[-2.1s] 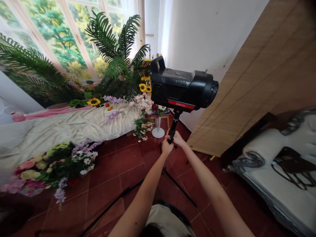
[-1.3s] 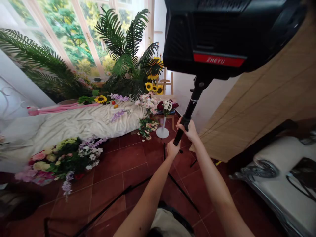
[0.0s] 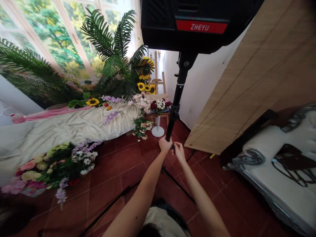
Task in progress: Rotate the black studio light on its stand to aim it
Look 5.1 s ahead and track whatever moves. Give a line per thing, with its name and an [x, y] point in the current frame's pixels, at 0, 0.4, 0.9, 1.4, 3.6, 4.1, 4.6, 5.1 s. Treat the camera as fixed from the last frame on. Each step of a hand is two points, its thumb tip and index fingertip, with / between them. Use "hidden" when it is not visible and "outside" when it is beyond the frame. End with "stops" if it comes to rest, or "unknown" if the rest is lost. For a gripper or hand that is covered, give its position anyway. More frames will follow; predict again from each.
left hand: [171, 137]/[169, 139] [171, 136]/[170, 139] [171, 137]/[170, 138] [172, 137]/[170, 138] outside outside outside outside
right hand: [175, 143]/[175, 144] [176, 144]/[174, 148] [175, 143]/[175, 150] [176, 145]/[175, 150] [149, 176]/[150, 182] outside outside outside

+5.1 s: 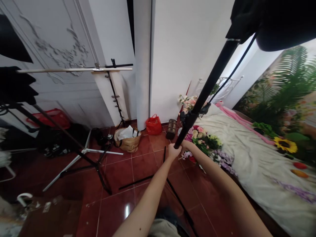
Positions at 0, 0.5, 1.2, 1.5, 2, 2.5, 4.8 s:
black dome lamp on stand: [276, 23] [269, 22] [267, 24] [265, 32] [266, 33] [267, 30] [226, 95]
left hand: [181, 147]/[179, 150] [181, 147]/[180, 150] [183, 145]/[181, 149] [183, 146]/[181, 148] [183, 145]/[181, 149] [183, 145]/[181, 149] [180, 154]/[178, 152]
right hand: [176, 148]/[178, 146] [183, 155]/[178, 149] [182, 149]/[180, 145] [180, 149]/[177, 147] [181, 151]/[179, 148] [183, 151]/[181, 150] [175, 149]/[176, 143]

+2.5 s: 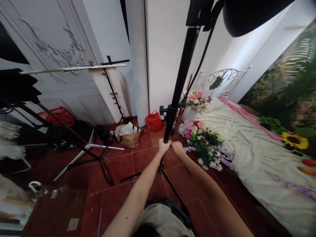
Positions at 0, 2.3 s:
black dome lamp on stand: [242, 14] [206, 89]
left hand: [171, 141]/[169, 144] [169, 150]/[168, 147]
right hand: [172, 146]/[170, 145] [161, 144]/[163, 138]

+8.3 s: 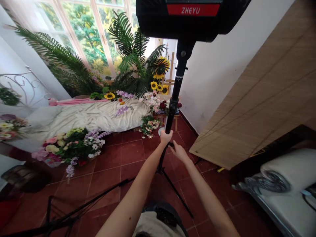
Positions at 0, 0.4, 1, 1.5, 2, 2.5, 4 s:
black ZHEYU studio light on stand: [188, 18] [187, 17] [191, 19] [191, 38] [180, 80] [177, 81] [176, 80]
left hand: [172, 131]/[169, 135] [172, 131]/[170, 135] [172, 132]/[169, 135] [171, 138]/[169, 138] [169, 140]/[168, 140] [170, 138]/[169, 137] [172, 137]/[169, 138]
right hand: [169, 146]/[171, 146] [172, 143]/[171, 148] [167, 115]/[171, 101] [162, 116]/[167, 115] [161, 131]/[164, 131] [166, 139]/[169, 132] [171, 144]/[171, 148]

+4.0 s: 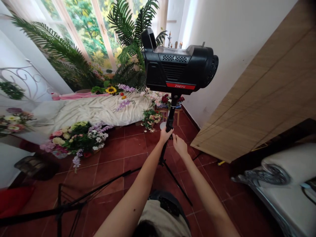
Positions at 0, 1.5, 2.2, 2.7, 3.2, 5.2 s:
left hand: [173, 130]/[171, 130] [173, 130]/[171, 130] [146, 157]/[147, 158] unknown
right hand: [173, 135]/[172, 139] [175, 135]/[176, 136] [173, 136]/[178, 135] [166, 145]/[169, 144] [87, 169]/[88, 167] outside

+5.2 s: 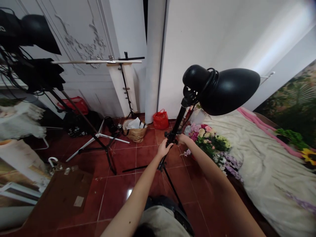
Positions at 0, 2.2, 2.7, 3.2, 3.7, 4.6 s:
black dome lamp on stand: [221, 89] [219, 89] [239, 59] [265, 20] [259, 12] [262, 17]
right hand: [175, 143]/[174, 138] [167, 142]/[170, 139] [169, 131]/[171, 129] [172, 120]/[174, 118] [176, 127]/[179, 122] [180, 139]/[180, 139]

